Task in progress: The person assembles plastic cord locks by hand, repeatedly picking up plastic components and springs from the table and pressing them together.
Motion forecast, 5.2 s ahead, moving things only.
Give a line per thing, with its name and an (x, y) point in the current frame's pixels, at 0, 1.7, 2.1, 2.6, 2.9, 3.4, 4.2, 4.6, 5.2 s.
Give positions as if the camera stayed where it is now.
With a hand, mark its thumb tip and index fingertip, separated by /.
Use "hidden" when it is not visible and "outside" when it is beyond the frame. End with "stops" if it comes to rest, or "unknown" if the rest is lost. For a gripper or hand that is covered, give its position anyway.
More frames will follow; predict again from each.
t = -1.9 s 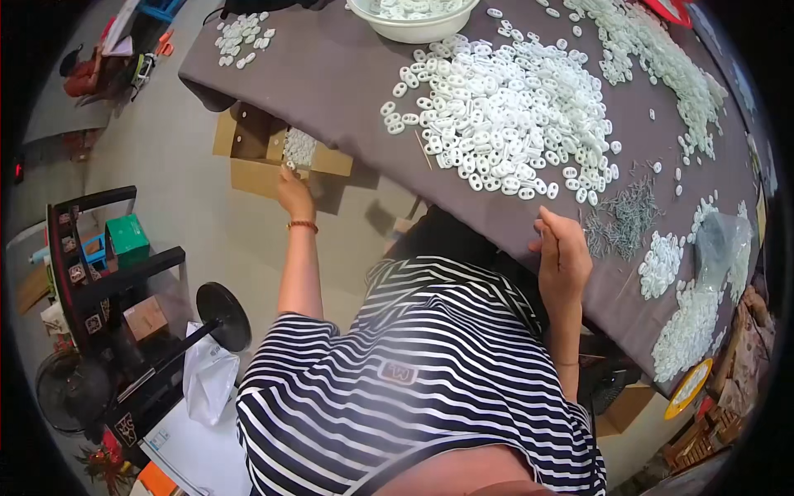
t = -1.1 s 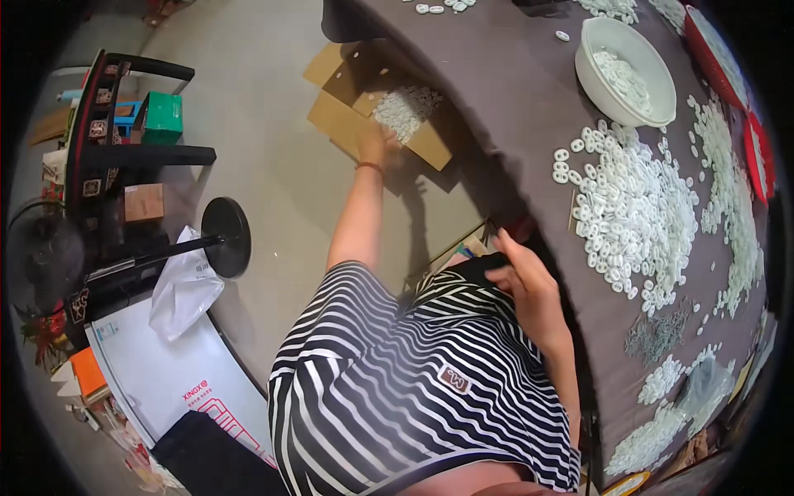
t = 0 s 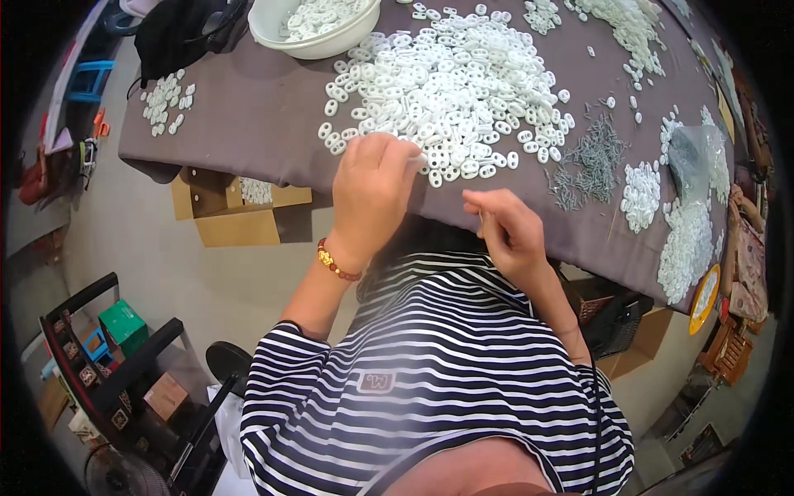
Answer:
white cord lock plunger: hidden hidden (357, 157) (406, 180) (498, 188) (507, 187) (520, 202) (509, 208) hidden
white oval plastic piece: hidden hidden (400, 165) (469, 175) (502, 184) (512, 188) hidden hidden hidden
left hand: (412, 162)/(412, 148) (415, 167)/(410, 160) (355, 169)/(346, 166) (398, 184)/(398, 173) (489, 187)/(491, 181) (503, 194)/(495, 182) (515, 200)/(510, 202) (508, 201)/(508, 199) (498, 186)/(502, 169)
right hand: (484, 211)/(465, 198) (469, 189)/(455, 164) (405, 180)/(403, 164) (479, 176)/(477, 164) (510, 185)/(498, 181) (520, 187)/(512, 198) (532, 205)/(525, 205) (513, 211)/(507, 220) (544, 189)/(541, 182)

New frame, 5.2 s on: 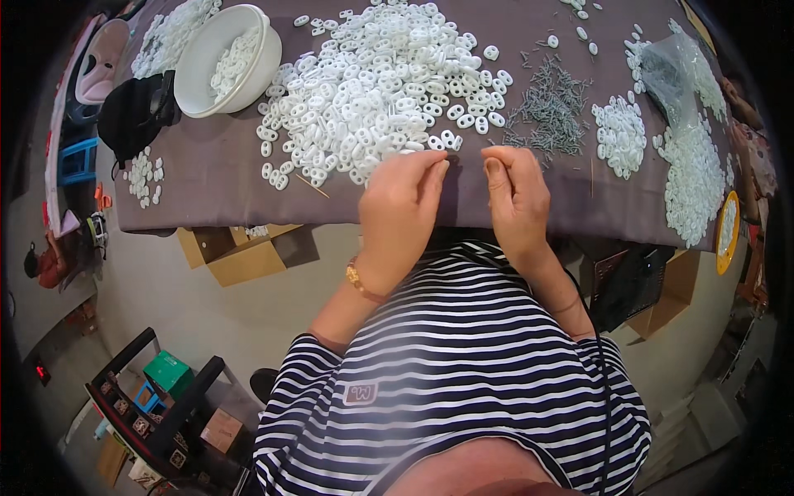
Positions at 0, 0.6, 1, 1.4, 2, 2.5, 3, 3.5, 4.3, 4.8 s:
small metal spring: hidden hidden hidden hidden (500, 175) (475, 181) (468, 180) (468, 180) (466, 178) (461, 187)
left hand: (441, 172)/(440, 154) (460, 161)/(456, 151) (459, 185)/(460, 167) (453, 183)/(456, 165) (454, 184)/(460, 169) (452, 186)/(456, 169) (452, 188)/(450, 171) (453, 187)/(453, 176) (452, 186)/(453, 176) (450, 190)/(453, 182)
right hand: (493, 159)/(489, 153) (513, 167)/(512, 151) (509, 199)/(498, 177) (512, 179)/(511, 165) (506, 174)/(510, 169) (485, 180)/(480, 176) (477, 179)/(471, 174) (476, 178)/(470, 176) (474, 176)/(465, 172) (469, 186)/(465, 190)

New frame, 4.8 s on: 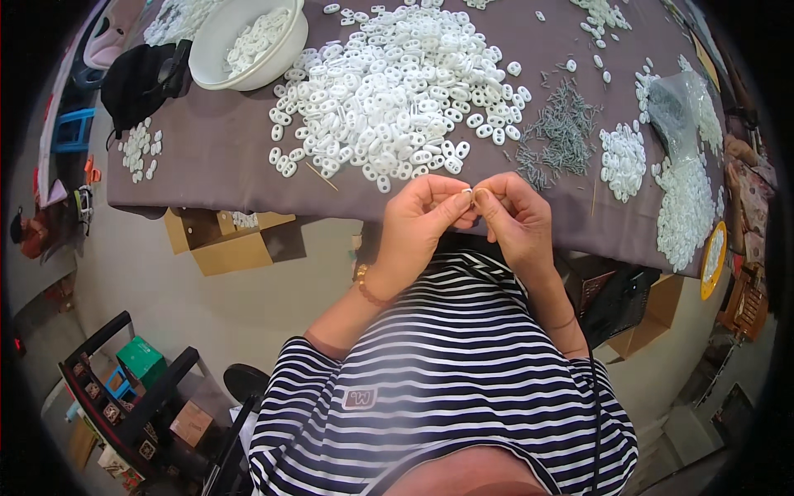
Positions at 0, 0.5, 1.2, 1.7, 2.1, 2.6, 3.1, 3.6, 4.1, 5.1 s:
white cord lock plunger: (468, 193) (421, 181) (426, 184) (431, 184) (415, 189) (434, 179) (443, 179) (447, 180) (455, 183) (461, 181)
small metal spring: (473, 195) (429, 179) (433, 179) (437, 180) (422, 184) (439, 174) (447, 176) (451, 176) (460, 179) (466, 178)
white oval cord lock housing: hidden (441, 127) (460, 149) (453, 169) stops
white oval cord lock housing: hidden hidden hidden hidden (434, 156) (473, 174) (480, 179) (481, 178) (478, 175) (475, 171)
left hand: (462, 196)/(464, 189) (416, 185)/(421, 167) (422, 186)/(427, 172) (424, 185)/(429, 173) (412, 191)/(414, 179) (425, 180)/(431, 170) (436, 181)/(439, 172) (442, 182)/(446, 173) (450, 184)/(452, 176) (456, 185)/(456, 177)
right hand: (481, 195)/(476, 199) (447, 132)/(448, 119) (475, 150)/(469, 143) (481, 153)/(476, 145) (445, 169)/(441, 153) (480, 164)/(461, 162) (487, 175)/(465, 161) (490, 178)/(470, 164) (488, 178)/(476, 160) (481, 177)/(477, 164)

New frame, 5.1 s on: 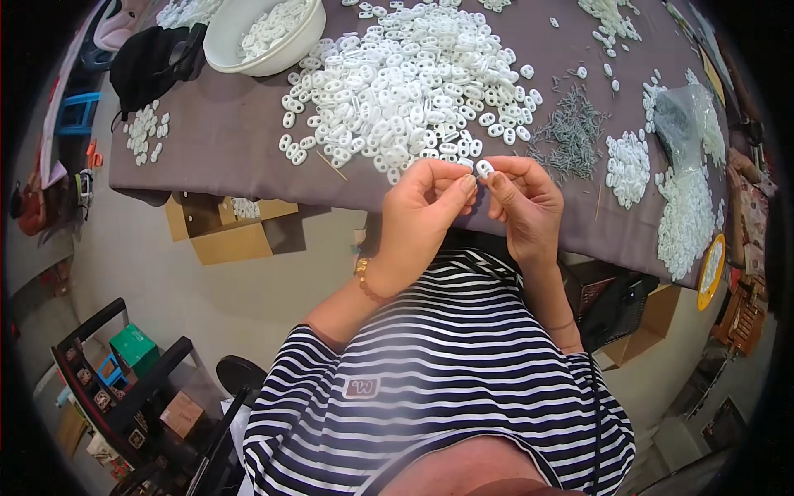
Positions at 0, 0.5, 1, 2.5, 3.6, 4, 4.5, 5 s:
left hand: (467, 181)/(466, 173) (468, 178)/(466, 173) (472, 175)/(471, 167) (473, 176)/(480, 154) (466, 180)/(474, 159) (466, 180)/(476, 163) (468, 181)/(473, 170) (464, 171)/(470, 158)
right hand: (491, 175)/(487, 162) (491, 175)/(488, 161) (492, 170)/(485, 159) (488, 186)/(495, 158) (482, 189)/(487, 156) (484, 188)/(484, 160) (491, 188)/(485, 167) (491, 178)/(491, 150)

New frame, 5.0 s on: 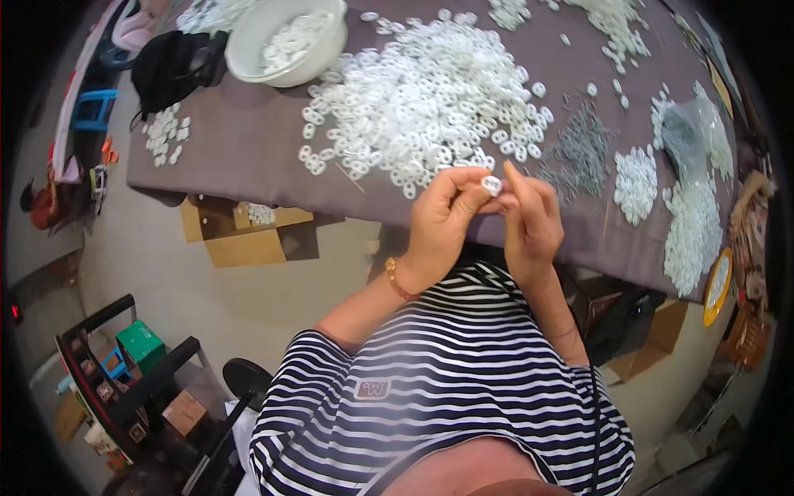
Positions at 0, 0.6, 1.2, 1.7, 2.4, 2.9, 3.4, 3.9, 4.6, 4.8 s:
large pile of white cord lock housings: (424, 100) (424, 100) (424, 100) (434, 97) (431, 101) (434, 110) (435, 111) (435, 114) (438, 117) (438, 120)
left hand: (479, 187)/(485, 175) (296, 49)/(284, 34) (418, 146)/(420, 129) (456, 97)/(460, 84) (436, 115)/(451, 103) (417, 14)/(397, 8) (463, 14)/(451, 11) (470, 73)/(450, 70) (459, 57)/(433, 61) (473, 90)/(453, 89)
right hand: (504, 195)/(505, 168) (501, 206)/(499, 187) (477, 198)/(464, 173) (488, 151)/(480, 127) (493, 125)/(482, 89) (487, 112)/(482, 81) (513, 101)/(509, 80) (508, 114)/(502, 93) (502, 130)/(496, 109) (499, 135)/(493, 114)

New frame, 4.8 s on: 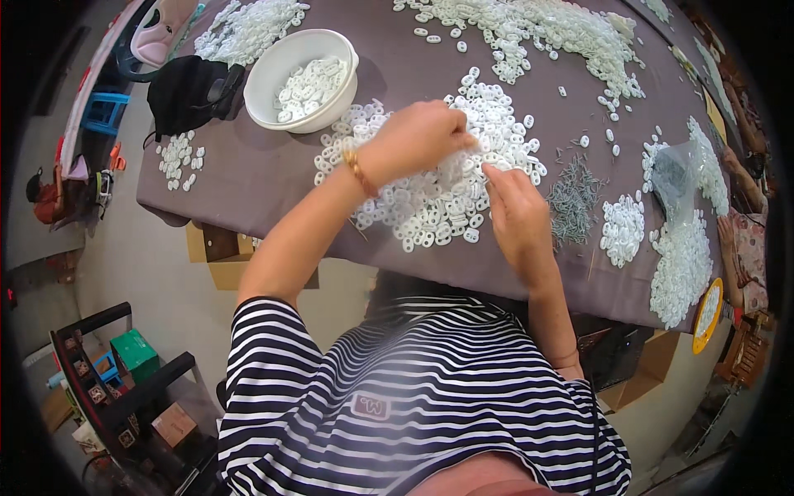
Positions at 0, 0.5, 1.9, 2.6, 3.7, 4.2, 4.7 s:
large pile of white cord lock housings: (437, 171) (425, 158) (427, 157) (428, 167) (424, 155) (427, 161) (433, 158)
left hand: (470, 143)/(452, 140) (437, 212)/(444, 183) (446, 192)/(448, 179) (416, 233)/(434, 215) (419, 224)/(434, 204) (413, 210)/(417, 197) (411, 190)/(421, 174)
right hand: (492, 187)/(488, 168) (480, 197)/(478, 166) (480, 164)/(478, 128) (467, 223)/(446, 202) (482, 233)/(461, 199) (485, 254)/(465, 232) (488, 255)/(475, 235)

